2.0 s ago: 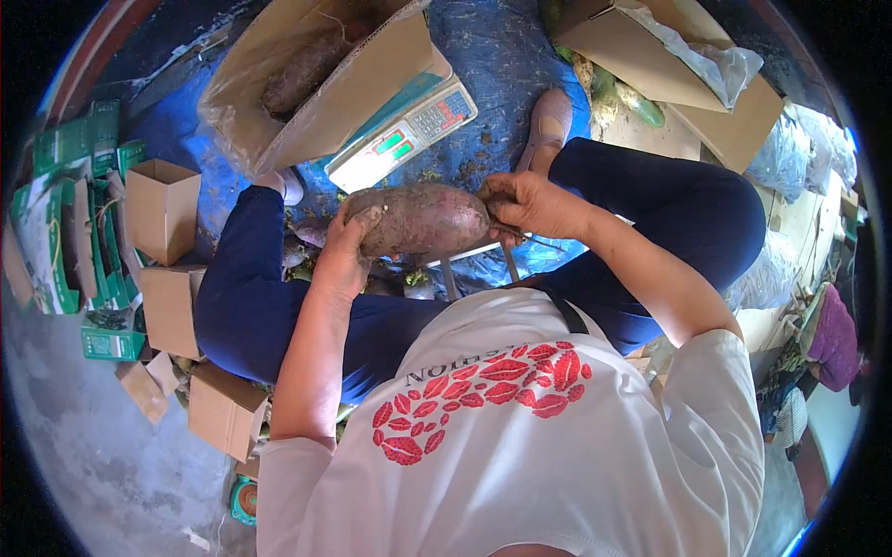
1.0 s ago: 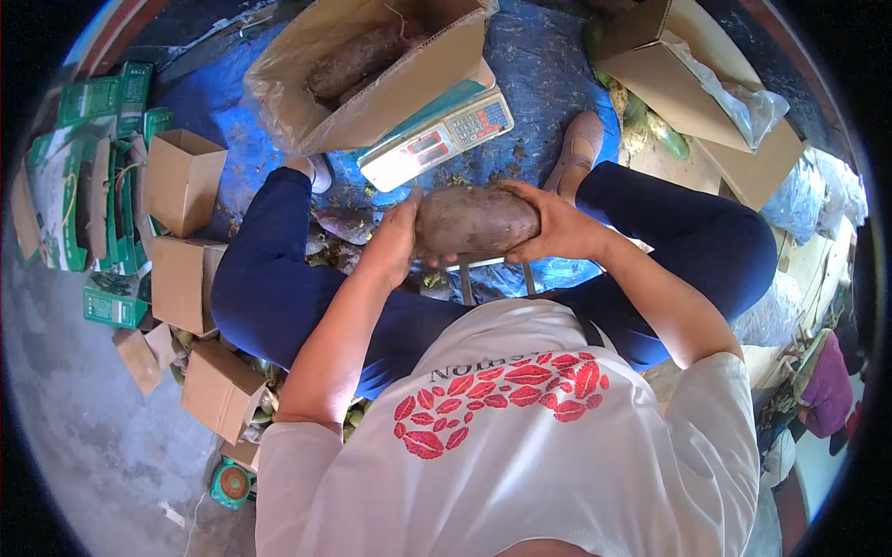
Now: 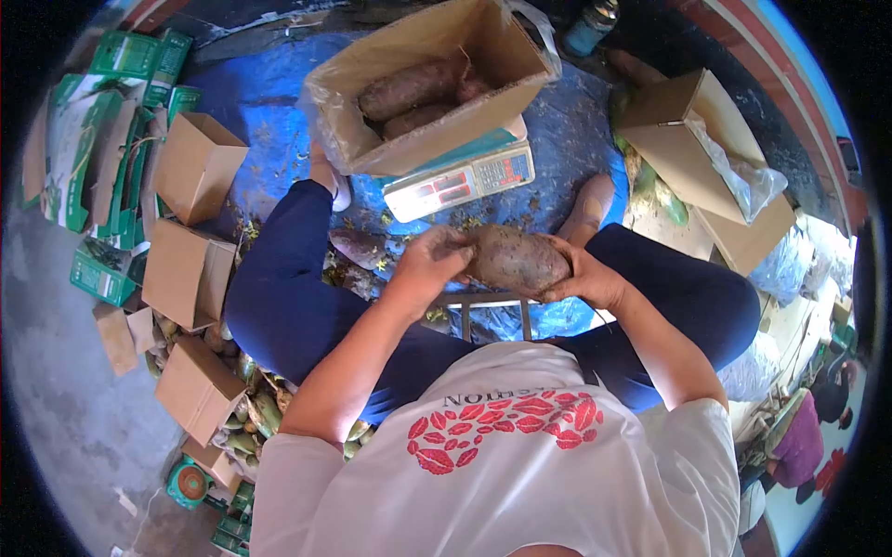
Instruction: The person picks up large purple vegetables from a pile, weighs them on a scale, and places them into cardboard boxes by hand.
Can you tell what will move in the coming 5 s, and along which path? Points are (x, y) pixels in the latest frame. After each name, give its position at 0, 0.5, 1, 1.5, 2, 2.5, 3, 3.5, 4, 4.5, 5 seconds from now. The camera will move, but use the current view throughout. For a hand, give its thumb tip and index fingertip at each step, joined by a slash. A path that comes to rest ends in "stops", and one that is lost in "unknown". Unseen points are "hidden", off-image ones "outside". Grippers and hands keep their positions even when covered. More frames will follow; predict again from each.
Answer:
large purple radish: (514, 260) (538, 243) (536, 40) (416, 89) (443, 92) (438, 104) (422, 108) (437, 110) stops
small purple radish: (472, 91) (472, 91) (472, 91) hidden hidden hidden hidden (468, 41) (477, 54) (485, 66) (492, 76)
left hand: (470, 250)/(467, 244) (458, 261)/(454, 255) (423, 206)/(402, 169) (428, 214)/(408, 181) (431, 217)/(411, 183) (435, 224)/(415, 186) (437, 220)/(416, 183) (437, 222)/(417, 185) (429, 215)/(411, 183) (385, 153)/(382, 141) (307, 162)/(323, 151)
right hand: (546, 302)/(529, 241) (564, 285)/(558, 221) (591, 96)/(571, 5) (457, 85)/(414, 49) (458, 78)/(433, 67) (483, 104)/(445, 69) (453, 116)/(415, 83) (460, 86)/(438, 35) (461, 107)/(445, 96) (450, 82)/(453, 68) (561, 229)/(559, 237)

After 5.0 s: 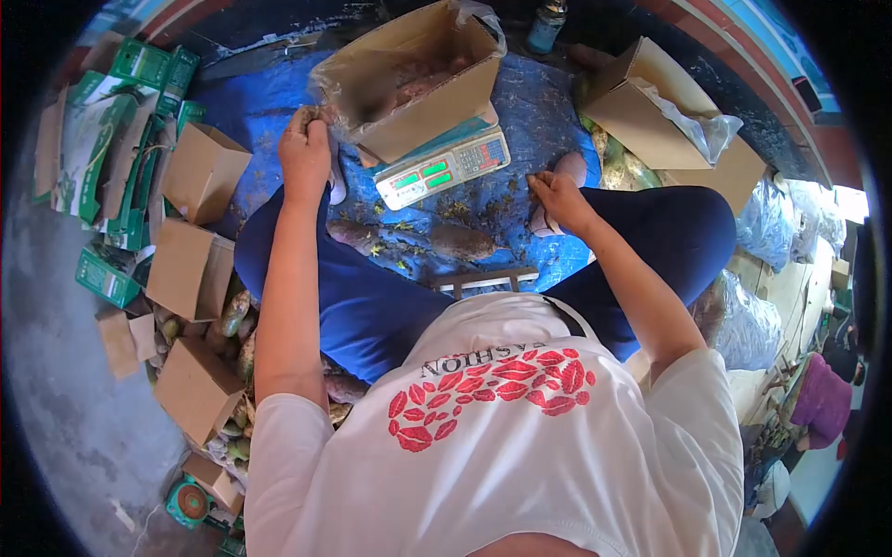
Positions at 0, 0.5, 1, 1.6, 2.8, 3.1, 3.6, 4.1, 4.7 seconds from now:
left hand: (313, 120)/(325, 115) (304, 131)/(319, 129) (300, 132)/(309, 128) (289, 116)/(294, 115) (274, 108)/(272, 102) (262, 109)/(262, 101) (257, 104)/(258, 100) (264, 107)/(263, 99) (266, 103)/(268, 93)
right hand: (528, 177)/(530, 189) (527, 184)/(535, 195) (526, 211)/(525, 206) (518, 216)/(518, 213) (456, 284)/(412, 281) (431, 275)/(418, 262) (456, 107)/(452, 100) (459, 54)/(461, 55) (458, 58)/(462, 52)

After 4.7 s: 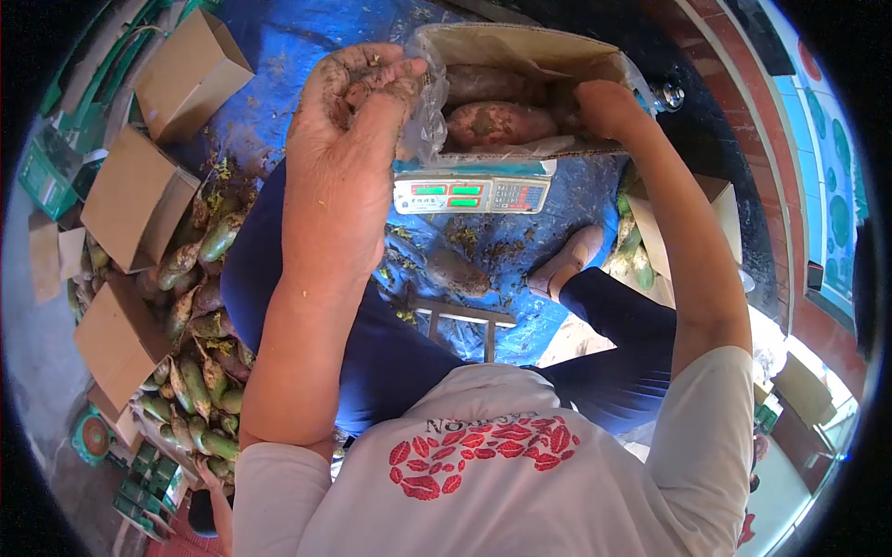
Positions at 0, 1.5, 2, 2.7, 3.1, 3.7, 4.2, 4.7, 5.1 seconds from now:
muddy purple radish with yellow sprouts: hidden (312, 421) (312, 421) (310, 423) (309, 429) (313, 426) (298, 422) (177, 403) (404, 432)
slender purple radish: hidden (316, 420) (328, 417) (269, 442) (269, 442) (269, 442) (269, 442) hidden hidden
left hand: (400, 81)/(393, 52) (366, 411)/(349, 406) (371, 398)/(360, 403) (333, 420)/(321, 423) (324, 409)/(317, 403) (332, 406)/(326, 404) (254, 414)/(271, 413) (168, 418)/(194, 408) (525, 545)/(529, 529)
right hand: (583, 113)/(588, 107) (645, 186)/(651, 166) (631, 216)/(632, 193) (603, 217)/(604, 197) (623, 240)/(622, 215) (601, 231)/(601, 213) (580, 225)/(577, 205) (361, 349)/(356, 314) (538, 360)/(464, 313)

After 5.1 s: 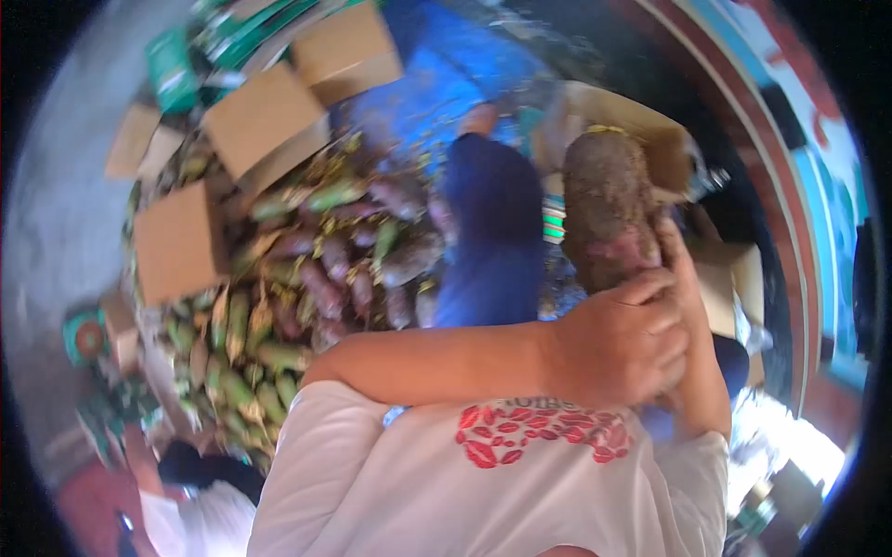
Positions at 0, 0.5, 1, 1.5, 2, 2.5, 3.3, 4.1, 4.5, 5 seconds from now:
muddy purple radish with yellow sprouts: (610, 209) (653, 276) (612, 291) (603, 292) (593, 297) (594, 291) (586, 307) (596, 290) stops
left hand: (649, 388)/(655, 361) (641, 252)/(635, 214) (581, 267)/(582, 263) (573, 272)/(573, 264) (561, 279)/(560, 268) (566, 272)/(562, 271) (548, 276)/(546, 274) (564, 272)/(563, 268) (560, 277)/(557, 273) (565, 270)/(555, 261)
right hand: (655, 219)/(607, 214) (650, 300)/(655, 241) (610, 316)/(612, 258) (610, 317)/(597, 265) (602, 322)/(584, 270) (600, 318)/(589, 266) (601, 331)/(585, 276) (604, 319)/(592, 266) (603, 322)/(591, 269) (593, 317)/(594, 262)

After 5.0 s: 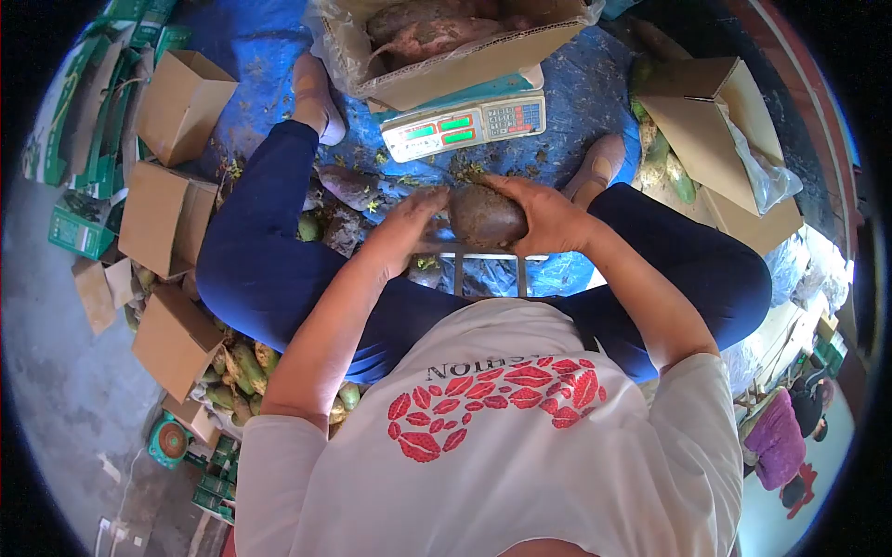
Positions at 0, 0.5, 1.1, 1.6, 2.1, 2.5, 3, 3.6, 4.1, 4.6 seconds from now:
muddy purple radish with yellow sprouts: (491, 217) (483, 225) (482, 227) (479, 233) (477, 223) (474, 220) (475, 228) (487, 219) (497, 203) (499, 187)
left hand: (448, 209)/(443, 194) (443, 193)/(457, 196) (466, 205)/(456, 185) (461, 196)/(458, 198) (440, 180)/(453, 201) (449, 193)/(447, 186) (450, 190)/(447, 190) (424, 189)/(449, 200) (422, 173)/(441, 189) (451, 202)/(445, 175)
right hand: (515, 248)/(486, 177) (519, 199)/(509, 177) (507, 230)/(498, 194) (485, 221)/(499, 208) (524, 232)/(513, 191) (519, 213)/(511, 197) (522, 207)/(521, 195) (509, 218)/(503, 188) (528, 228)/(498, 187) (527, 228)/(528, 161)

